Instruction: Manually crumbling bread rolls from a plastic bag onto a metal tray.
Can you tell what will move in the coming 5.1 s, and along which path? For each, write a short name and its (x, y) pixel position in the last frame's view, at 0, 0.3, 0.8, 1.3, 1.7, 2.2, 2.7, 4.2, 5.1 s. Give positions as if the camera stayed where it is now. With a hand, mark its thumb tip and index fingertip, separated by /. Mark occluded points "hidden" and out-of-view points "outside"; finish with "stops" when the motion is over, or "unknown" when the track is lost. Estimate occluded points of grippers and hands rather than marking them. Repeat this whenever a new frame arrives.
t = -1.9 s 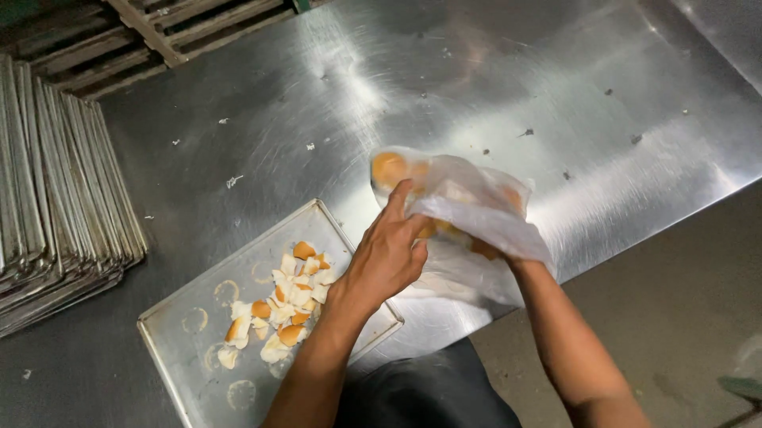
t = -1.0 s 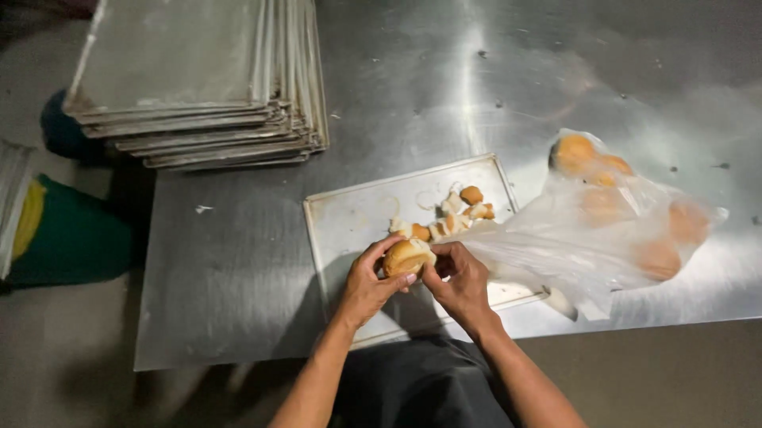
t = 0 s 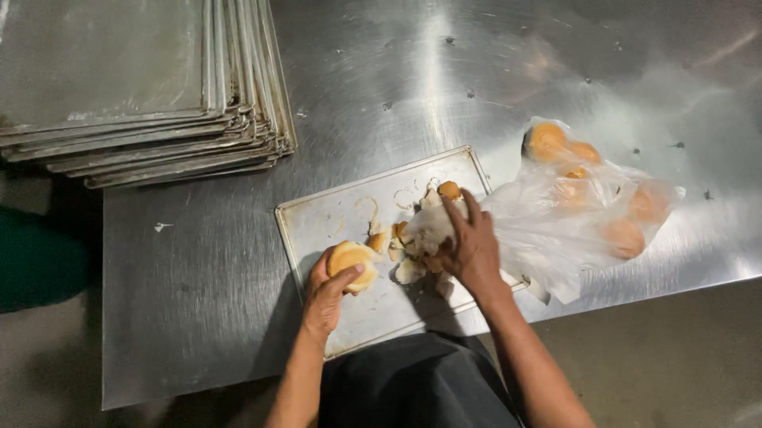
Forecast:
clear plastic bag of bread rolls: (571, 214) (580, 213) (632, 236) (629, 226) stops
round golden bread roll: (352, 265) (375, 277) (408, 285) (445, 269) (407, 256) (393, 255) (366, 255) (390, 257) (392, 267)
left hand: (360, 267)/(355, 249) (384, 278)/(376, 259) (419, 283)/(406, 264) (459, 272)/(440, 250) (419, 263)/(404, 239) (402, 265)/(391, 243) (375, 268)/(362, 248) (393, 263)/(399, 244) (378, 256)/(382, 242)
right hand: (446, 245)/(442, 200) (501, 213)/(505, 205) (760, 264)/outside (466, 266)/(460, 249) (427, 238)/(421, 229) (405, 253)/(397, 243) (388, 256)/(380, 238) (417, 259)/(418, 247) (445, 269)/(446, 266)

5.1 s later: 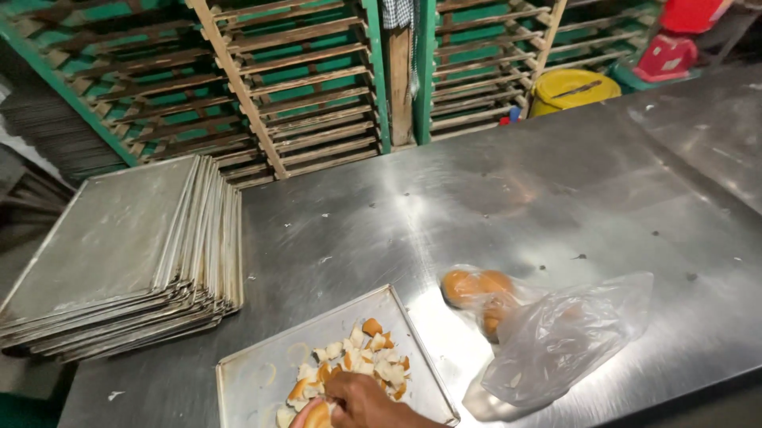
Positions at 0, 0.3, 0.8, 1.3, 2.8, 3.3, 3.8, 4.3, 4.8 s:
round golden bread roll: (318, 416) (318, 424) (313, 405) (281, 414) (287, 396) (327, 408) (326, 427) (321, 413) (298, 403)
left hand: (323, 407)/(328, 389) outside/(313, 408) (320, 415)/(315, 387) (286, 424)/(288, 395) (301, 404)/(302, 381) (333, 412)/(334, 390) (330, 421)/(320, 403) (325, 425)/(317, 401) (296, 411)/(294, 397)
right hand: (339, 407)/(341, 403) (349, 400)/(330, 382) (329, 400)/(322, 395) (315, 409)/(300, 381) (284, 408)/(285, 385) (349, 394)/(339, 383) (334, 418)/(335, 424) (334, 412)/(321, 393) (285, 403)/(277, 387)

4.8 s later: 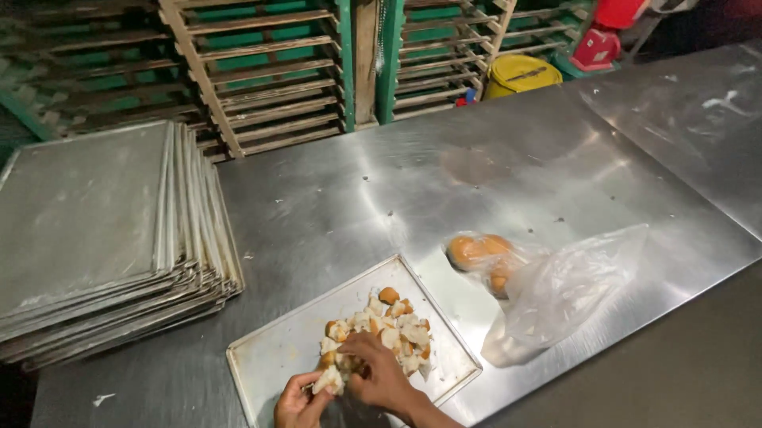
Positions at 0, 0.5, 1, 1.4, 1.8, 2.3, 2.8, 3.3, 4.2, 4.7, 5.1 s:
clear plastic bag of bread rolls: (545, 285) (545, 285) (545, 285) (545, 285) (545, 285) (537, 284) (533, 276) (529, 285) stops
round golden bread roll: (329, 380) (331, 372) (316, 389) (310, 384) hidden hidden hidden hidden hidden hidden hidden
round golden bread roll: hidden hidden hidden hidden hidden hidden hidden hidden (508, 329) (338, 374) (307, 388)
left hand: (328, 388)/(323, 375) (332, 378)/(328, 365) (316, 387)/(318, 374) (299, 379)/(305, 368) (313, 367)/(283, 359) (531, 307)/(526, 294) (575, 337)/(572, 311) (567, 400)/(566, 391) (476, 340)/(461, 313) (350, 375)/(332, 354) (319, 386)/(312, 364)
right hand: (353, 372)/(342, 358) (331, 376)/(333, 362) (335, 386)/(329, 362) (413, 347)/(403, 327) (643, 305)/(650, 295) (581, 289)/(569, 280) (535, 296)/(525, 284) (522, 290)/(517, 272) (533, 346)/(490, 316) (353, 370)/(350, 353) (348, 364)/(333, 352)

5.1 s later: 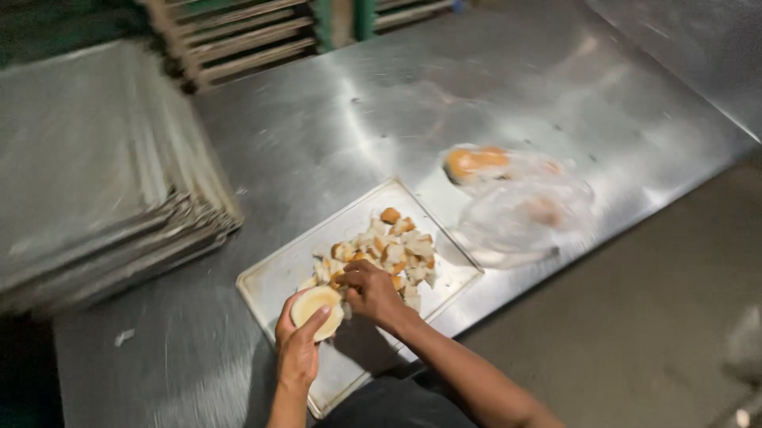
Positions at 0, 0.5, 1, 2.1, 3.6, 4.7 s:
round golden bread roll: (317, 311) (330, 300) (345, 307) (384, 299) (345, 308) (338, 307)
left hand: (328, 308)/(318, 290) (338, 306)/(334, 282) (342, 317)/(328, 295) (392, 301)/(377, 292) (349, 317)/(343, 289) (345, 309)/(337, 286)
right hand: (353, 287)/(337, 277) (349, 298)/(350, 293) (383, 291)/(367, 270) (389, 280)/(382, 282) (369, 286)/(374, 284) (381, 281)/(366, 261)

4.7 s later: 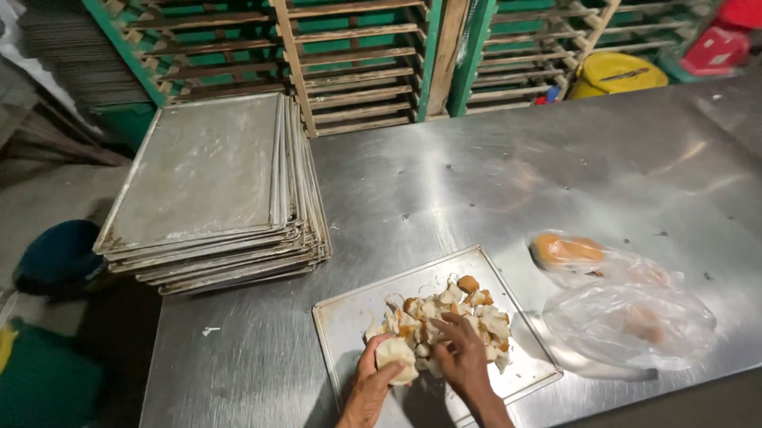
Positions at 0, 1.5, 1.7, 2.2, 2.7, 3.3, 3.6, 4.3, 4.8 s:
round golden bread roll: (395, 359) (456, 354) (472, 362) (454, 346) (416, 347) (414, 363) (416, 375) (424, 352) hidden
left hand: (403, 364)/(399, 338) (472, 358)/(448, 343) (484, 363)/(462, 343) (467, 346)/(448, 335) (421, 356)/(412, 330) (416, 376)/(406, 357) (423, 385)/(422, 374) (426, 362)/(422, 350) (452, 358)/(424, 322)
right hand: (443, 345)/(431, 320) (474, 352)/(471, 347) (487, 315)/(476, 310) (471, 351)/(464, 334) (440, 351)/(428, 329) (438, 365)/(422, 338) (436, 372)/(426, 362) (442, 352)/(431, 336) (487, 328)/(477, 315)

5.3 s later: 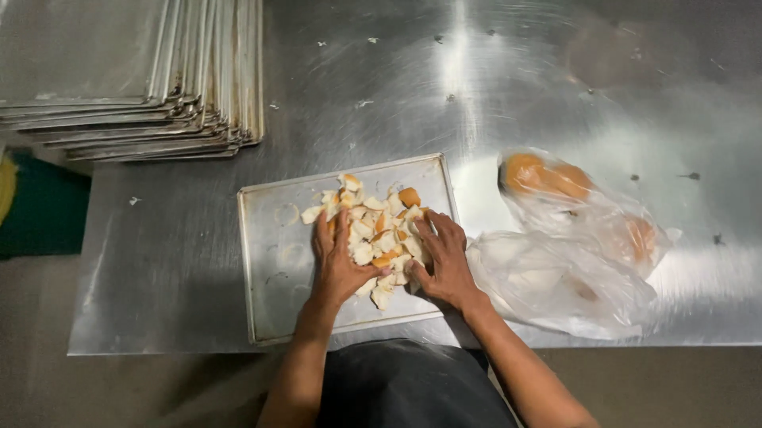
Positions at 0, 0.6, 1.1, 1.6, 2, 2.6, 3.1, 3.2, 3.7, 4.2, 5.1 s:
pile of torn bread pieces: (375, 235) (379, 220) (402, 208) (402, 221) (403, 224) (406, 223) (406, 230) (406, 233) stops
left hand: (389, 271)/(342, 209) (386, 260)/(376, 201) (410, 215)/(403, 169) (398, 207)/(377, 181) (413, 182)/(400, 163) (404, 194)/(381, 157) (421, 307)/(392, 250) (411, 296)/(380, 248) (289, 310)/(261, 302) (374, 304)/(363, 287) (540, 378)/(534, 377)
right hand: (410, 263)/(418, 220) (403, 259)/(398, 211) (433, 210)/(425, 173) (441, 245)/(439, 197) (416, 233)/(420, 202) (442, 236)/(448, 201) (467, 247)/(466, 214) (469, 219)/(488, 190) (432, 186)/(442, 157) (562, 319)/(550, 313) (573, 235)/(568, 224)

